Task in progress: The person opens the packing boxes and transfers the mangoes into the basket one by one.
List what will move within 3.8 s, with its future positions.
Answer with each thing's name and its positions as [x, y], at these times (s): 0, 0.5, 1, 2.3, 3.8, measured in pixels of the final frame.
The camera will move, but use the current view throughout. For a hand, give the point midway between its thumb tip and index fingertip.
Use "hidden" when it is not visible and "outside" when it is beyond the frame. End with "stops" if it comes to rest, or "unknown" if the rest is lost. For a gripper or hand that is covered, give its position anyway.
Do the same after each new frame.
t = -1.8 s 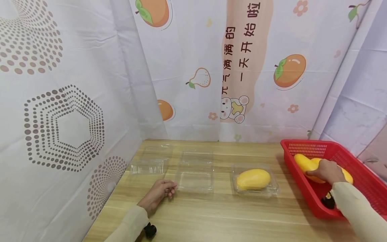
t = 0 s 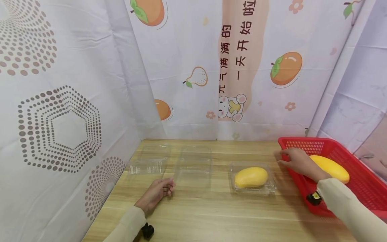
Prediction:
left hand: [172, 185] [180, 187] [194, 193] [225, 189] [235, 187]
right hand: [279, 161] [263, 168] [257, 173] [255, 175] [253, 174]

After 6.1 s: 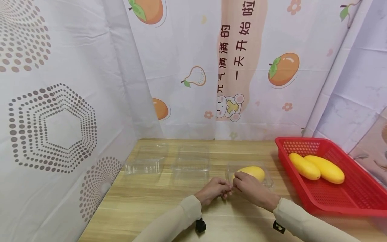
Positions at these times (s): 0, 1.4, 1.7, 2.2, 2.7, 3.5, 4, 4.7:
yellow mango: [250, 174] [247, 174] [246, 174] [245, 175] stops
right hand: [234, 191] [233, 189] [236, 187] [249, 189] [256, 188] [259, 186] [258, 184] [261, 166]

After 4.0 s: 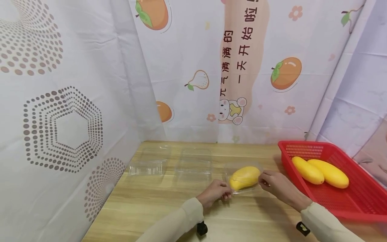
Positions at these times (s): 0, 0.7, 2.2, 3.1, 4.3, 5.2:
right hand: [261, 187] [263, 168] [263, 148] [259, 160] [260, 166] [253, 166]

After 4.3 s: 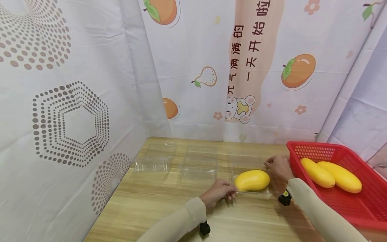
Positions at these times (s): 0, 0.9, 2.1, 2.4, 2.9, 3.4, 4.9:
yellow mango: [253, 181] [253, 181] [252, 181] [252, 181] [252, 181] [252, 181] [258, 173]
right hand: [267, 166] [260, 166] [259, 181] [259, 182] [258, 183] [258, 184] [266, 176]

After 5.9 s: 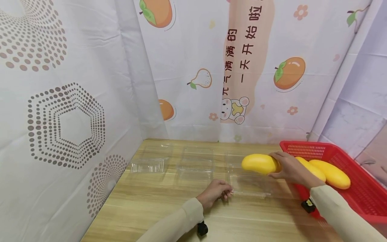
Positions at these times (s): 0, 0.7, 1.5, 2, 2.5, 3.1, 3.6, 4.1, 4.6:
yellow mango: [261, 163] [270, 158] [284, 153] [295, 155] [303, 159] [313, 166] [320, 171] [325, 180] [326, 185]
right hand: [269, 168] [278, 161] [291, 160] [301, 164] [311, 167] [326, 173] [334, 178] [339, 187] [339, 192]

